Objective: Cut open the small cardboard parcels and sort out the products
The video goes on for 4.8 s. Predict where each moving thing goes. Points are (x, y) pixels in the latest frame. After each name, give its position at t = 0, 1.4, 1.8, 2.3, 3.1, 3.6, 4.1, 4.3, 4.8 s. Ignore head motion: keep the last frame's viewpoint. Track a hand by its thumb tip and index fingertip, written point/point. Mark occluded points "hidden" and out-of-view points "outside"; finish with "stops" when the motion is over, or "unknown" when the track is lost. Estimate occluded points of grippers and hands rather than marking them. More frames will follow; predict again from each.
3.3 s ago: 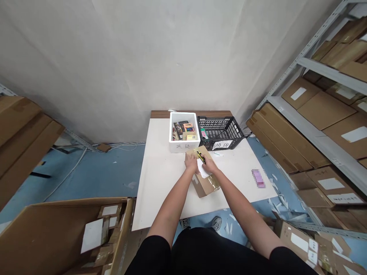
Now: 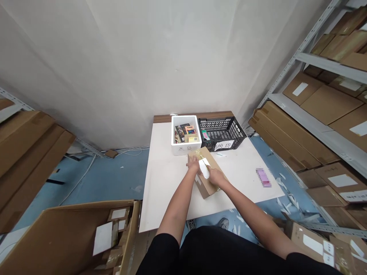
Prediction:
small taped cardboard parcel: (205, 173) (209, 171) (211, 169) (217, 172) stops
black and yellow utility knife: hidden (225, 182) (227, 161) (248, 172) (238, 168) (238, 168) (240, 172) (240, 173) (242, 176)
left hand: (203, 176)/(200, 157) (203, 176)/(197, 158) (214, 174)/(199, 165) (223, 176)/(213, 164) (230, 182)/(219, 165) stops

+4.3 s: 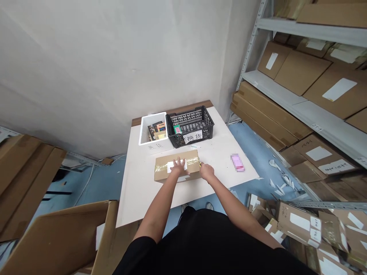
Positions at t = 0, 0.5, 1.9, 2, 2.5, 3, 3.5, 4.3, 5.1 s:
small taped cardboard parcel: (177, 167) (177, 168) (180, 170) (180, 170) (182, 167) (184, 166) stops
black and yellow utility knife: (201, 164) (203, 167) (197, 164) (198, 154) (210, 165) (212, 163) (210, 162) (210, 170) (208, 167)
left hand: (192, 175)/(184, 160) (189, 174)/(183, 159) (179, 177)/(173, 173) (184, 178)/(179, 177) (185, 171)/(179, 158) (192, 166)/(180, 159) stops
right hand: (202, 169)/(201, 167) (201, 168)/(204, 162) (190, 170)/(197, 158) (192, 160)/(199, 150) (208, 162)/(209, 158) (210, 163)/(210, 158) (208, 162)/(207, 159) (209, 171)/(207, 166) (211, 173)/(208, 166)

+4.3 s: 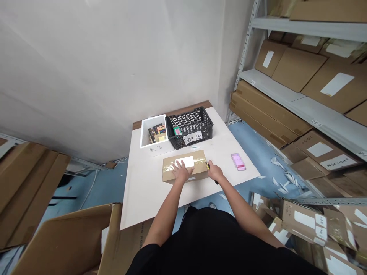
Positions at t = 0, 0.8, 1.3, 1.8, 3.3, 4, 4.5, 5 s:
small taped cardboard parcel: (185, 167) (185, 167) (186, 168) (186, 168) (152, 179) (151, 180) (161, 177) (160, 177)
black and yellow utility knife: (210, 170) (209, 167) (210, 171) (199, 166) (165, 189) (164, 188) (156, 160) (153, 159)
left hand: (193, 167)/(181, 161) (193, 168)/(182, 161) (176, 169)/(169, 165) (181, 175)/(176, 169) unknown
right hand: (209, 171)/(208, 166) (211, 173)/(209, 166) (204, 167)/(210, 163) (197, 158)/(197, 159) (159, 181)/(164, 184) (159, 179)/(162, 183) (155, 161)/(157, 159) (152, 166)/(154, 159)

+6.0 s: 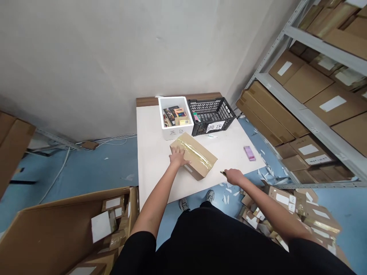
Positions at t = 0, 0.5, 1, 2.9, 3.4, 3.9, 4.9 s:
black and yellow utility knife: (225, 174) (217, 149) (224, 156) (227, 161) (219, 152) (205, 151) (229, 164)
left hand: (192, 161)/(184, 148) (197, 163)/(184, 154) (198, 161)/(193, 152) (198, 163)/(195, 154) (189, 157)/(183, 151) (186, 159)/(179, 153) (198, 160)/(194, 144)
right hand: (225, 176)/(224, 174) (209, 152)/(216, 146) (223, 155)/(222, 149) (225, 161)/(225, 156) (209, 150)/(220, 148) (197, 153)/(205, 147) (228, 161)/(229, 157)

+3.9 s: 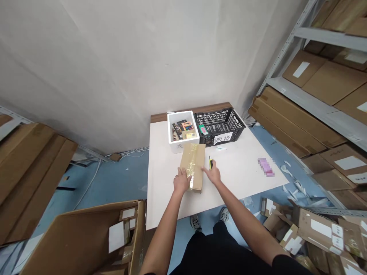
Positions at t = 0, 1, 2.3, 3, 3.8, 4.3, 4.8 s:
small taped cardboard parcel: (193, 167) (202, 167) (204, 171) (205, 173) (204, 171) (207, 172) (215, 173)
black and yellow utility knife: (210, 165) (238, 180) (234, 169) (239, 175) (248, 195) (239, 168) (239, 168)
left hand: (191, 174)/(184, 167) (203, 175)/(200, 157) (211, 176)/(198, 166) (212, 177)/(198, 166) (211, 174)/(197, 166) (214, 175)/(198, 171) (218, 174)/(207, 172)
right hand: (203, 167)/(211, 160) (237, 176)/(238, 172) (232, 169)/(228, 162) (236, 176)/(232, 169) (245, 188)/(247, 189) (241, 169)/(242, 165) (227, 168)/(236, 162)

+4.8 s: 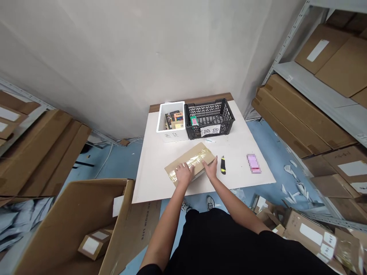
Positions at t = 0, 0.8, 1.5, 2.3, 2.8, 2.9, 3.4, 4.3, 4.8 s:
left hand: (191, 165)/(183, 162) (191, 164)/(181, 160) (191, 164)/(184, 161) (192, 162)/(181, 157) (191, 164)/(180, 156) (191, 164)/(180, 156) (192, 163)/(183, 160) (184, 162)/(184, 164) (177, 162)/(178, 161)
right hand: (203, 161)/(216, 156) (201, 153)/(208, 142) (203, 153)/(207, 145) (254, 160)/(258, 158) (251, 161)/(257, 157) (251, 161)/(257, 157) (202, 162)/(208, 153) (191, 163)/(202, 152) (205, 160)/(202, 154)

